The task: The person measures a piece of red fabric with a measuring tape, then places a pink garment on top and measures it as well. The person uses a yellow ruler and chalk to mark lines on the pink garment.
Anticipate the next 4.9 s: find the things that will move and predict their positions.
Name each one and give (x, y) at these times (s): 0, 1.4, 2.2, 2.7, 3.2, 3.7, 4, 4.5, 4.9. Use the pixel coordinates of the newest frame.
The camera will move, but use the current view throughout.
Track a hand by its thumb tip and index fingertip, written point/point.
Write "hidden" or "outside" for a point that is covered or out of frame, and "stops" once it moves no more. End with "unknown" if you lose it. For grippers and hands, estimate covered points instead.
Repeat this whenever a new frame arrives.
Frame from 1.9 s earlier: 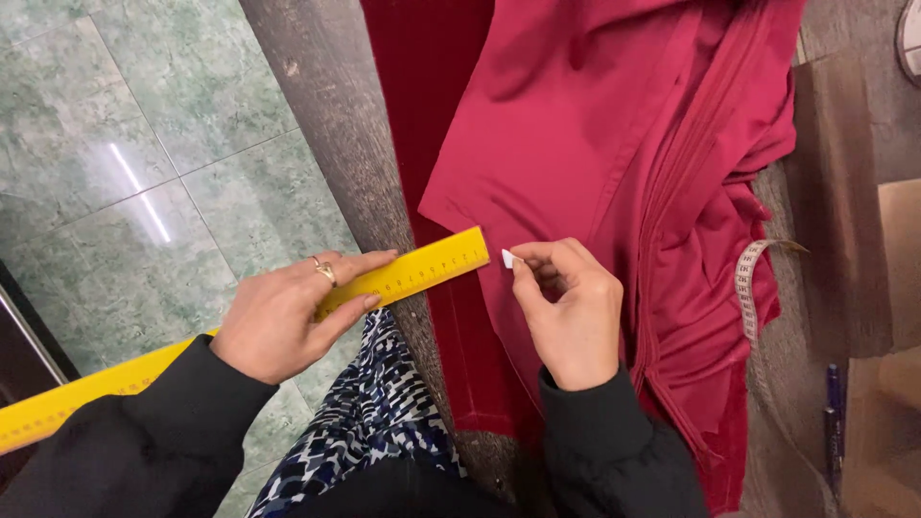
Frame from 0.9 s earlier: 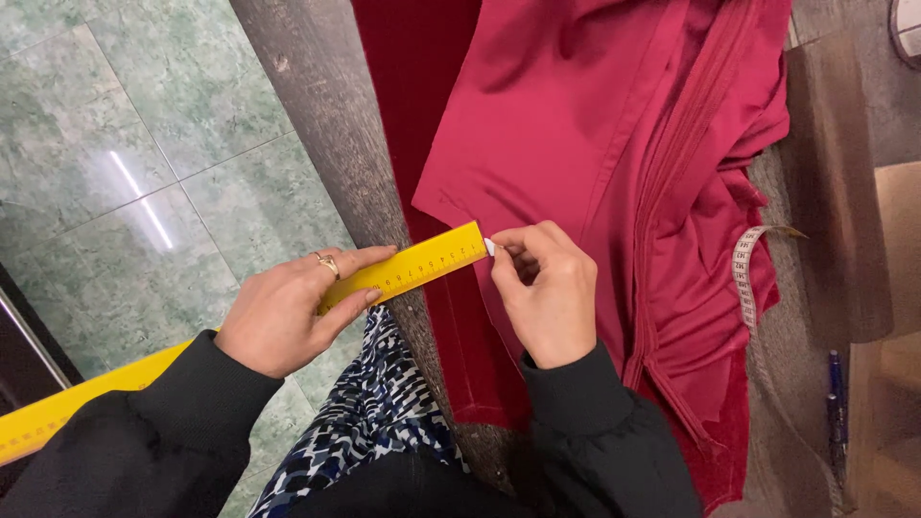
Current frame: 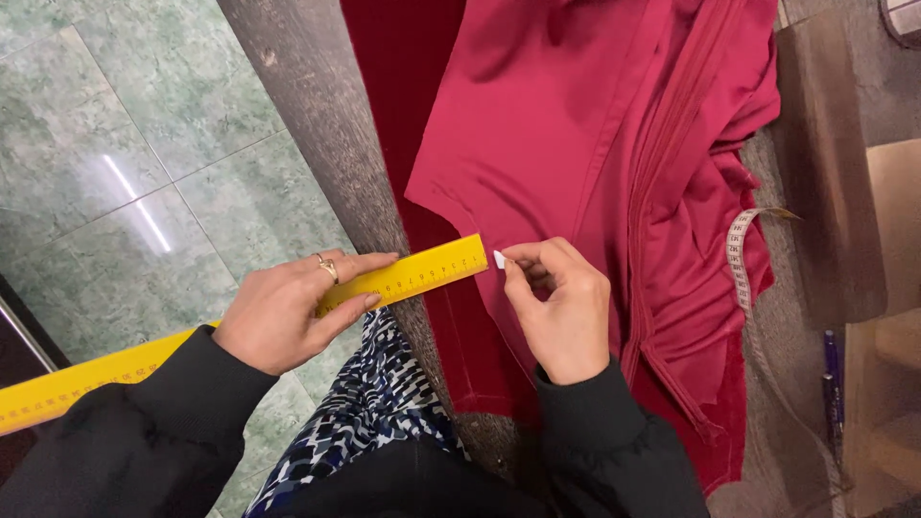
long yellow ruler: (376, 283) (384, 315) (387, 316) (384, 330) (404, 349) (406, 350) (406, 349) (407, 351) (383, 348)
white tailor's chalk: (499, 259) (506, 287) (502, 285) (533, 315) (516, 308) (514, 307) (513, 306) (508, 299) (552, 342)
left hand: (365, 299)/(391, 255) (380, 326)/(399, 289) (386, 326)/(403, 289) (379, 343)/(399, 302) (396, 361)/(414, 320) (398, 362)/(415, 323) (395, 362)/(413, 324) (397, 365)/(412, 326) (377, 366)/(390, 326)
right hand: (509, 264)/(502, 263) (521, 294)/(512, 285) (517, 291)/(508, 285) (546, 325)/(537, 316) (530, 316)/(521, 307) (529, 315)/(521, 307) (527, 313)/(519, 306) (522, 306)/(512, 299) (563, 348)/(556, 340)

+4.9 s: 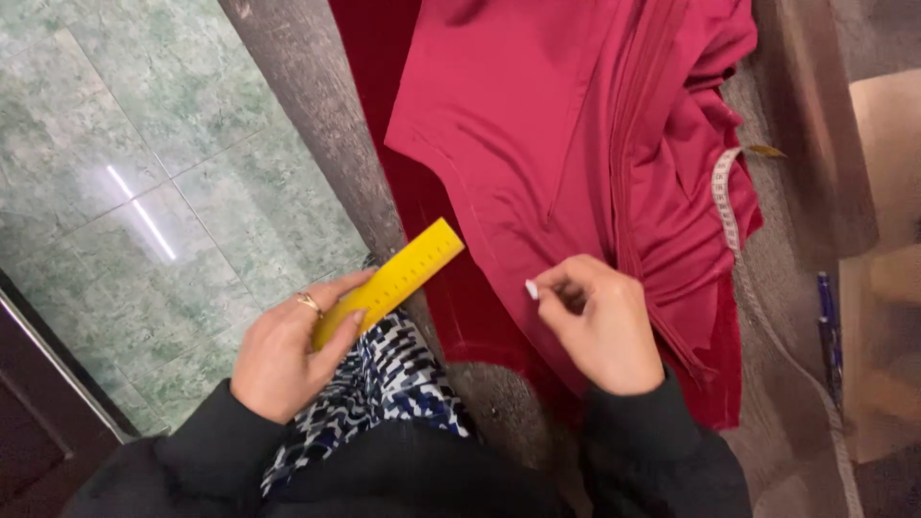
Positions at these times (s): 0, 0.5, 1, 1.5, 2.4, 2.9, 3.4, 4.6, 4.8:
long yellow ruler: (363, 301) (401, 329) (400, 326) (400, 328) (415, 355) (417, 357) (417, 356) (434, 381) (434, 379)
white tailor's chalk: (532, 289) (535, 279) (521, 273) (505, 277) (522, 300) (520, 300) (516, 298) (532, 322) (527, 318)
left hand: (357, 319)/(370, 279) (399, 340)/(415, 298) (395, 337)/(410, 297) (396, 338)/(411, 297) (411, 369)/(423, 330) (413, 367)/(425, 328) (414, 367)/(425, 328) (436, 394)/(443, 352) (433, 392)/(441, 351)
right hand: (544, 294)/(536, 287) (546, 287)/(539, 273) (532, 283)/(526, 271) (520, 281)/(512, 273) (537, 306)/(530, 296) (534, 305)/(526, 297) (529, 303)/(519, 296) (545, 327)/(537, 321) (540, 323)/(531, 317)

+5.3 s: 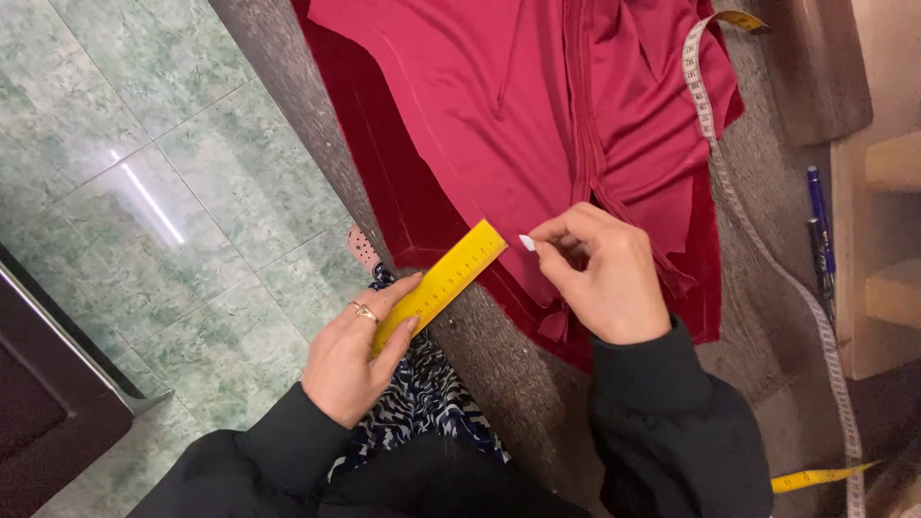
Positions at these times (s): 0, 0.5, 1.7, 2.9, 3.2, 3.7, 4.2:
long yellow ruler: (412, 308) (414, 307) (441, 329) (457, 347) (457, 348) (402, 302) (447, 233)
white tailor's chalk: (527, 242) (510, 238) (538, 262) (552, 281) (548, 279) (617, 321) (627, 363)
left hand: (410, 322)/(418, 279) (415, 320)/(422, 277) (441, 343)/(447, 302) (458, 361)/(459, 319) (457, 360)/(457, 319) (403, 320)/(393, 277) (458, 250)/(451, 197)
right hand: (544, 249)/(531, 241) (526, 242)/(516, 237) (554, 266)/(542, 261) (563, 284)/(557, 279) (558, 282)/(552, 279) (628, 326)/(617, 311) (635, 369)/(628, 364)

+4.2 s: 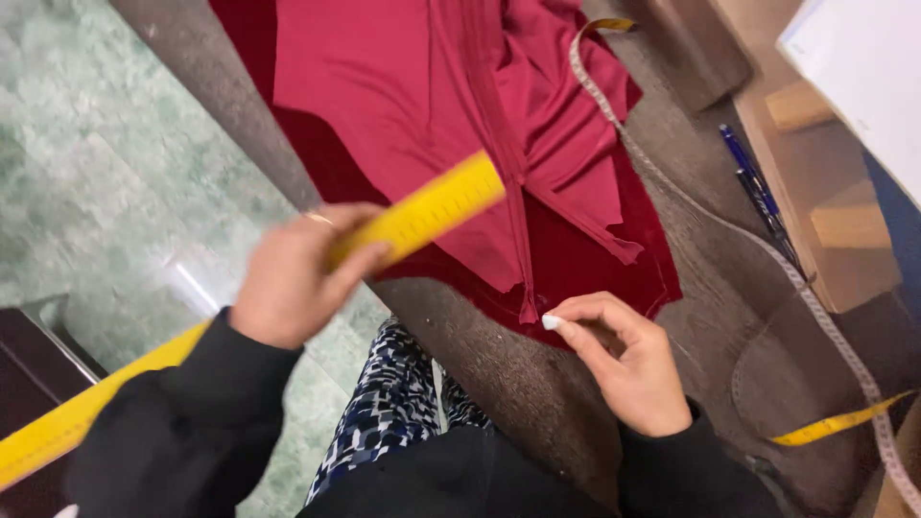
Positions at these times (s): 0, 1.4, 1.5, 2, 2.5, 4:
long yellow ruler: (377, 240) (364, 150) (367, 150) (376, 151) stops
white tailor's chalk: (551, 322) (499, 327) (499, 328) (504, 323) (490, 306) (416, 250)
left hand: (385, 251)/(379, 214) (347, 145)/(371, 137) (353, 146)/(375, 138) stops
right hand: (559, 326)/(553, 323) (494, 329)/(514, 333) (492, 328)/(517, 333) (499, 325)/(516, 329) (485, 311)/(500, 313) (413, 260)/(413, 258)

